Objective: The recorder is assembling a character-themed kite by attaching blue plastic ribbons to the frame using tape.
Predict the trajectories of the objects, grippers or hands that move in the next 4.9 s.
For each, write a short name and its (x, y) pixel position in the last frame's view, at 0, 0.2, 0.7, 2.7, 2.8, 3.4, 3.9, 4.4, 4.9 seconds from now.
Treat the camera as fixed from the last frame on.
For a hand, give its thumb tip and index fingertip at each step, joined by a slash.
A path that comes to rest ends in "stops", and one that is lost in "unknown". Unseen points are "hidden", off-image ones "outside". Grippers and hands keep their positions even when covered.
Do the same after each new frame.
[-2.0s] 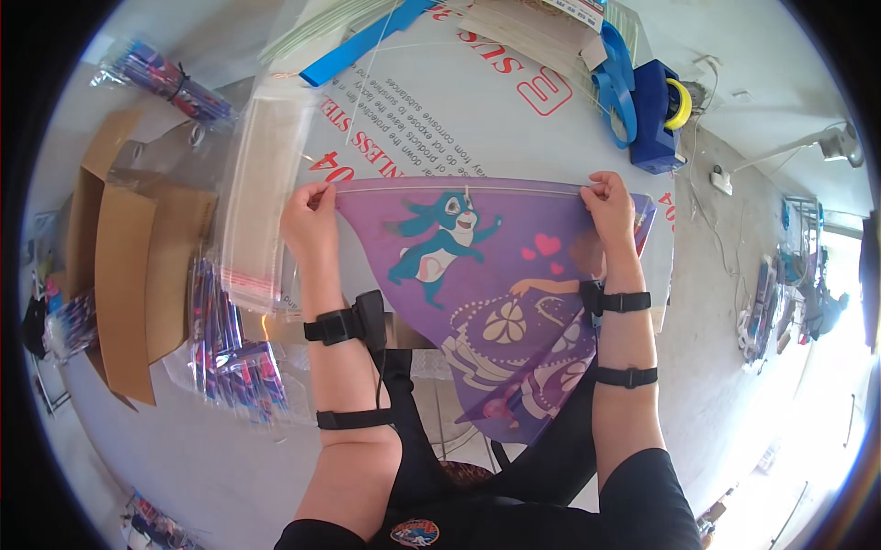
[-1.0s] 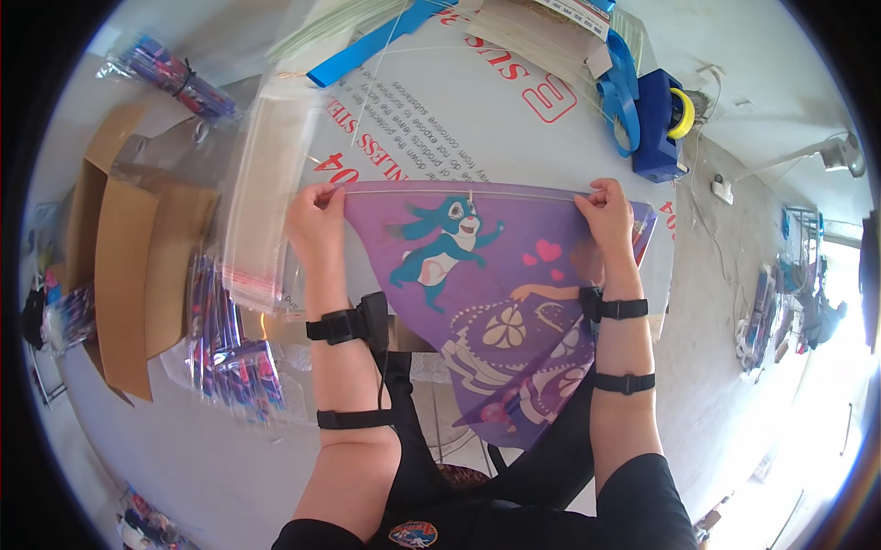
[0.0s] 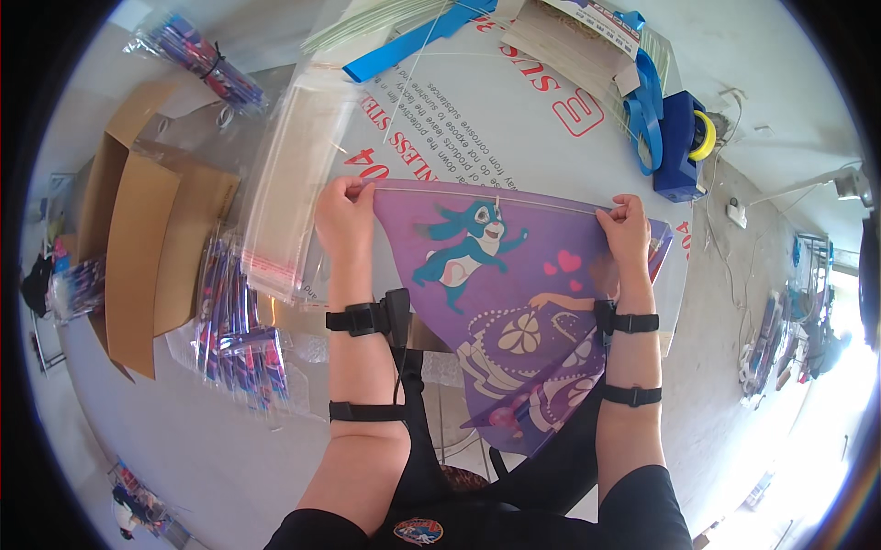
piece of clear tape: hidden hidden hidden hidden hidden hidden hidden (690, 187) (665, 203)
left hand: (368, 187)/(359, 185) (368, 187)/(358, 185) (367, 187)/(352, 180) (358, 210)/(368, 194) (356, 210)/(366, 194) (377, 192)/(370, 158) (462, 230)/(463, 182) unknown
right hand: (599, 215)/(616, 202) (599, 214)/(621, 202) (596, 215)/(620, 204) (615, 245)/(605, 220) (615, 244)/(605, 220) (659, 213)/(664, 203) (691, 177)/(688, 175) (694, 193)/(691, 192) (660, 209)/(659, 206)

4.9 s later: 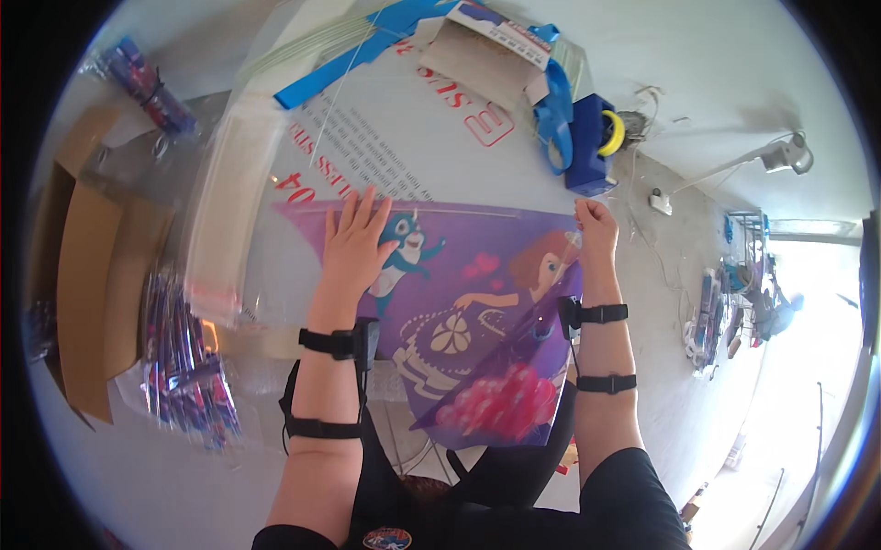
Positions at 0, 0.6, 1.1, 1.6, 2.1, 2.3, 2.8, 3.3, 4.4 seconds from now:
piece of clear tape: (582, 199) (444, 206) (448, 201) (451, 201) (449, 201) (448, 200) (437, 204) (433, 203) hidden
right hand: (577, 205)/(576, 203) (436, 210)/(438, 198) (435, 210)/(451, 197) (436, 210)/(454, 198) (435, 211)/(454, 197) (435, 210)/(455, 195) (431, 211)/(458, 196) (428, 216)/(456, 198) (609, 172)/(605, 175)

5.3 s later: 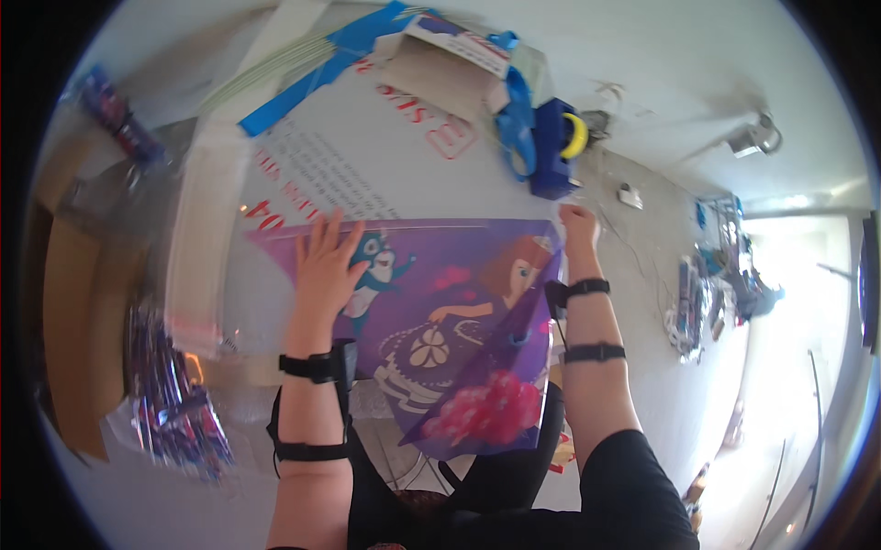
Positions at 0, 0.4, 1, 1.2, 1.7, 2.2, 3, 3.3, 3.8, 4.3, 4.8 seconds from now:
purple princess kite: (449, 316) (449, 316) (449, 316) (449, 316) (449, 316) (449, 316) (449, 316) (449, 316) (449, 316) (449, 316) (435, 305)
piece of clear tape: (567, 203) (449, 210) (392, 218) (392, 218) (389, 215) (388, 216) (375, 218) hidden hidden hidden hidden
right hand: (560, 203)/(559, 202) (445, 211)/(441, 205) (378, 227)/(394, 214) (378, 226)/(394, 215) (378, 227)/(395, 211) (377, 224)/(396, 209) (387, 242)/(375, 221) (385, 249)/(374, 223) (380, 263)/(374, 230) (381, 264)/(379, 232) (515, 334)/(551, 313)

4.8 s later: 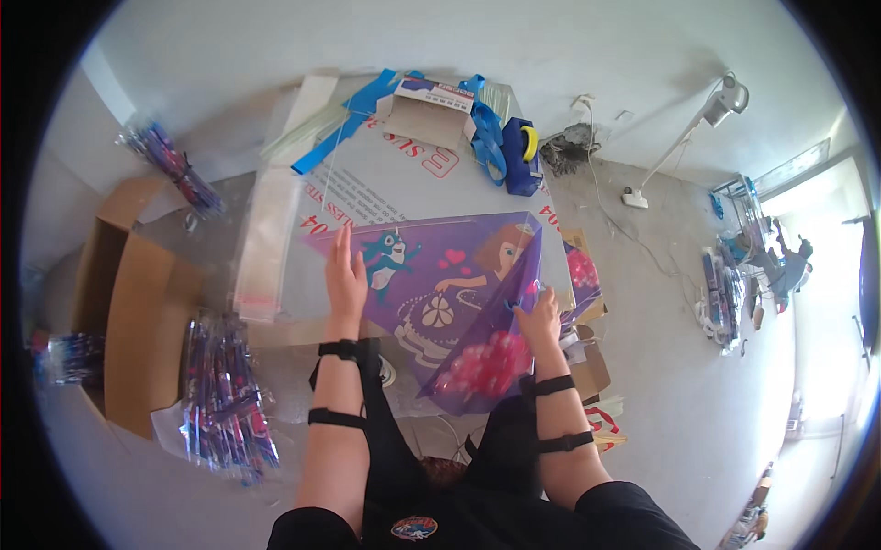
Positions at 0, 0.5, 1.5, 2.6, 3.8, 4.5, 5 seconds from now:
purple princess kite: (454, 296) (508, 395) (317, 398) (360, 360) (377, 244) (385, 229) (385, 227)
left hand: (365, 256)/(352, 229) (425, 382)/(428, 355) (342, 387)/(363, 368) (257, 347)/(275, 338) (308, 248)/(302, 220) (347, 268)/(335, 242) (353, 276)/(346, 249)
right hand: (518, 307)/(546, 286) (462, 426)/(462, 402) (385, 386)/(355, 371) (463, 278)/(459, 278) (482, 243)/(487, 225) (479, 245)/(489, 221) (481, 264)/(492, 240)

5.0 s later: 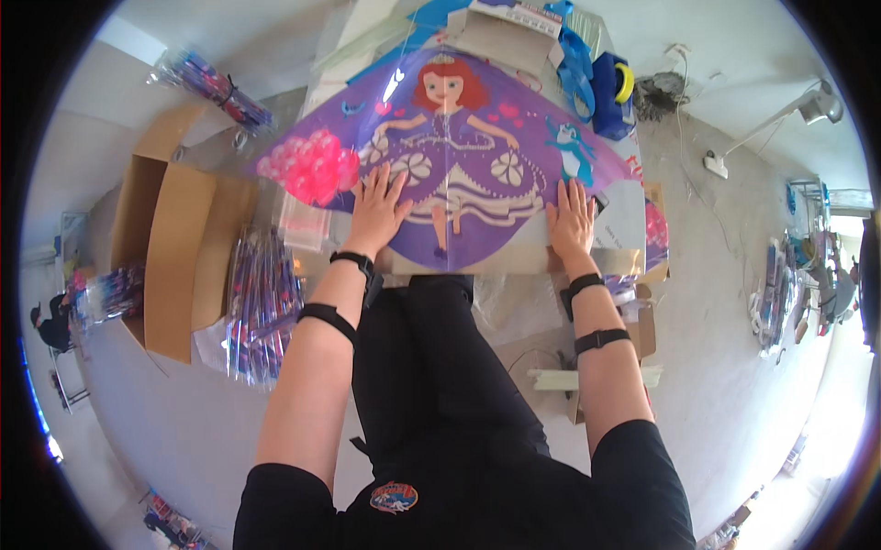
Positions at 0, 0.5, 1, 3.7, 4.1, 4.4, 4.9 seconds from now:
left hand: (409, 204)/(403, 174) (405, 217)/(395, 188) (406, 215)/(395, 189) (341, 86)/(337, 76) (344, 91)/(335, 88) (340, 90)/(337, 87) (334, 70)/(341, 62)
right hand: (550, 206)/(565, 182) (553, 209)/(570, 188) (532, 213)/(548, 188) (512, 217)/(525, 195) (512, 217)/(525, 195) unknown

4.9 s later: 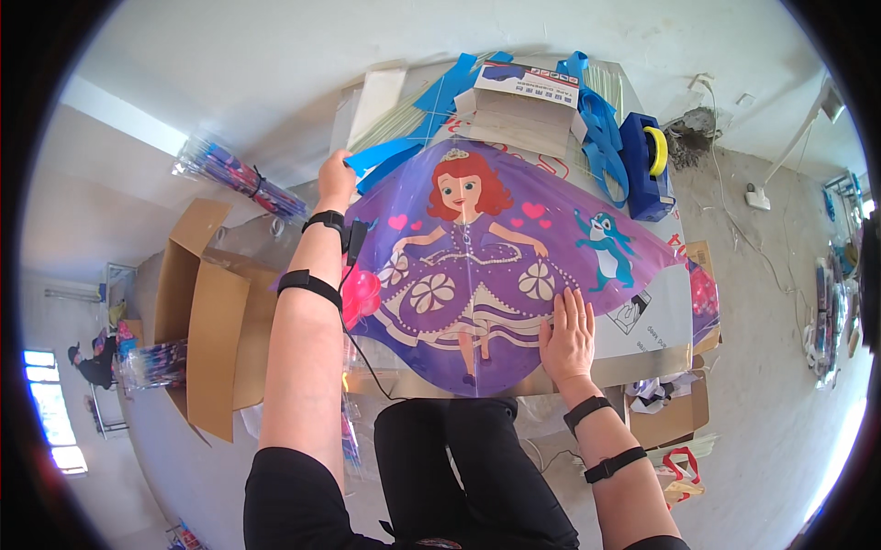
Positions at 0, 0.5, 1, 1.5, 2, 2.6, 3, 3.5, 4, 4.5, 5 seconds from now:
blue plastic ribbon: (402, 143) (404, 134) (393, 88) (205, 69) (412, 521) outside outside outside outside outside outside
left hand: (348, 166)/(354, 156) (348, 151)/(356, 137) (299, 51)/(314, 46) unknown

